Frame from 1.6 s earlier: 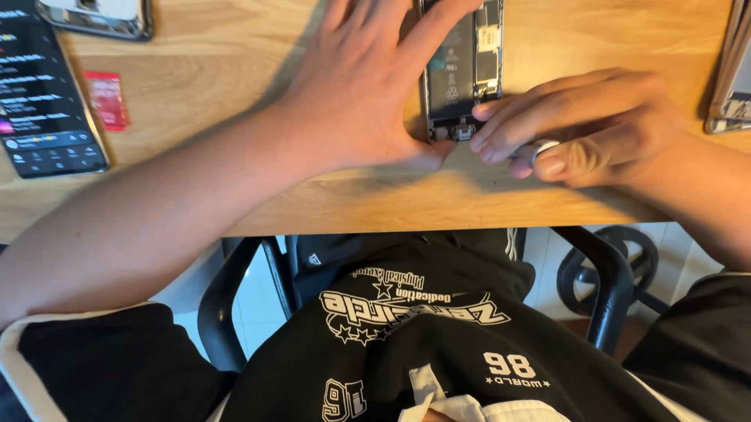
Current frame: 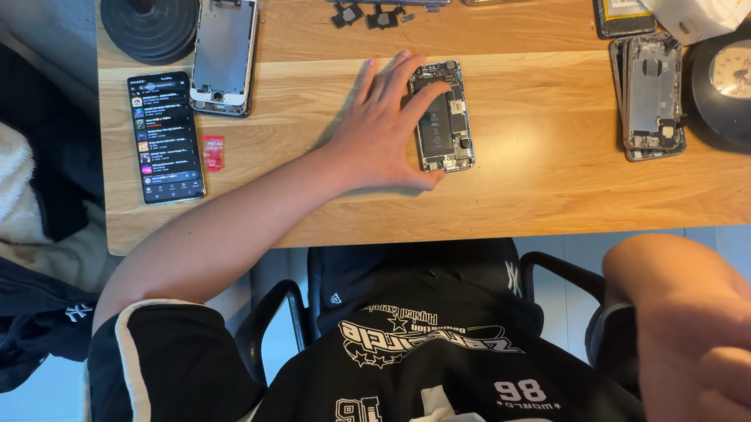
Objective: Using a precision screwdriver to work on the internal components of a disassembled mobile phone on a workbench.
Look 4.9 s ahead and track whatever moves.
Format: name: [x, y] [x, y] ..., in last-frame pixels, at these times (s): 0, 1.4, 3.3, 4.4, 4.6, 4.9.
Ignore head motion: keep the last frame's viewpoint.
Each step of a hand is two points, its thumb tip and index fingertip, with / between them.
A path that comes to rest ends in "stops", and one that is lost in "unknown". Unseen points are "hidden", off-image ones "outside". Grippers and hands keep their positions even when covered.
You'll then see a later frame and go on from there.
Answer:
precision screwdriver: hidden [608, 214] [561, 220] [508, 197] [510, 198] [514, 200]
opened phone with black battery: [442, 117] [372, 75] [307, 75] stops
empty silver phone housing: [652, 94] [652, 94] [555, 117] [502, 103] [503, 105] [502, 111]
left hand: [440, 181]/[448, 85] [367, 153]/[376, 32] [384, 234]/[424, 173] [183, 207]/[175, 174] [186, 209]/[151, 179] [203, 184]/[83, 164]

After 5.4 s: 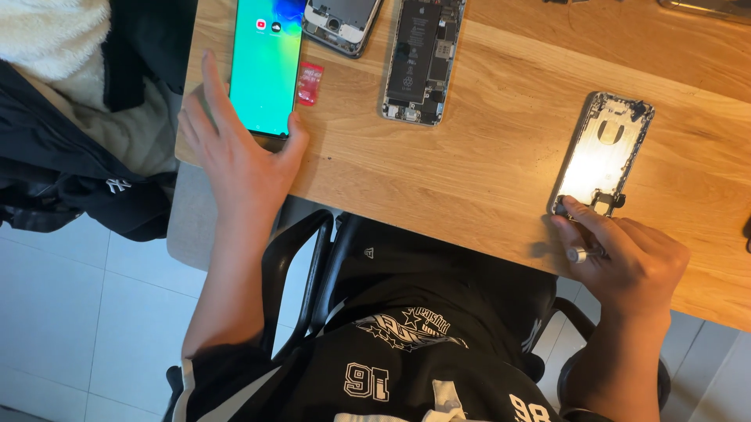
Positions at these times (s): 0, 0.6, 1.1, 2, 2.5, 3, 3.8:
precision screwdriver: [583, 253] [596, 240] [587, 244] [574, 243] outside [627, 88] [627, 92]
empty silver phone housing: [602, 156] [601, 153] [584, 163] [576, 164] [575, 166] [580, 173] [582, 174]
smartphone with lit screen: [265, 63] [292, 73] stops
left hand: [292, 115]/[208, 60] [358, 176]/[313, 135] [481, 167]/[493, 122] [321, 122]/[259, 95] [557, 183]/[563, 92] [560, 199]/[559, 92] [552, 208]/[558, 98]
right hand: [560, 211]/[574, 207] [563, 212]/[593, 178] [566, 203]/[577, 188] [544, 215]/[566, 190] outside [641, 88]/[628, 91] [612, 107]/[682, 57]

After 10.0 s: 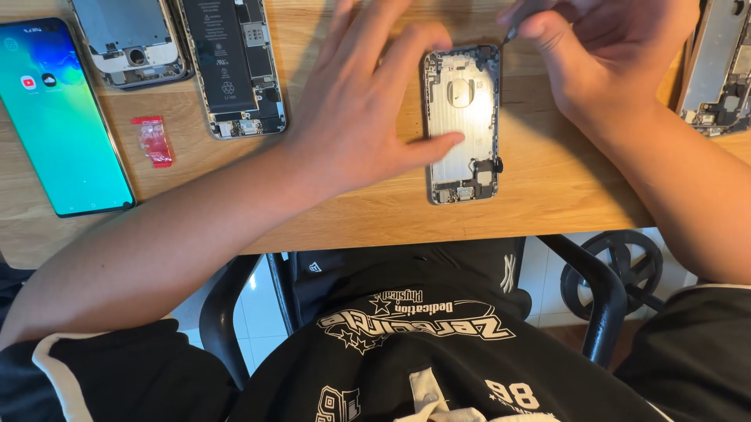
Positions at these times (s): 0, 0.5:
left hand: [459, 140]/[439, 50] [450, 178]/[431, 43]

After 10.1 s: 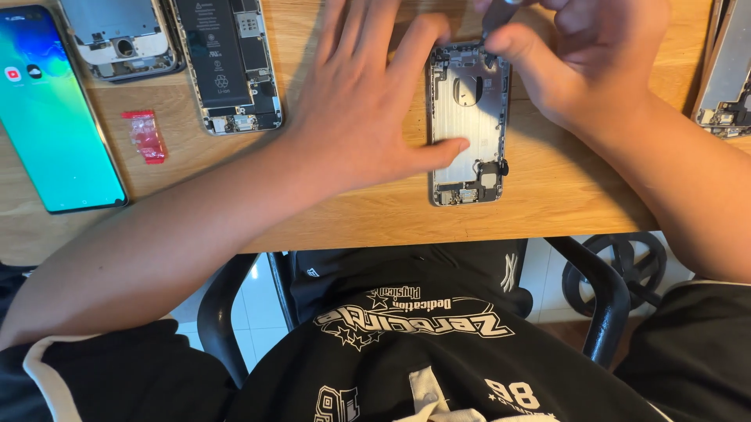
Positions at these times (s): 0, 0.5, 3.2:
precision screwdriver: hidden [510, 13] [509, 35]
left hand: [462, 145]/[433, 38] [473, 99]/[448, 45] [457, 171]/[438, 25]

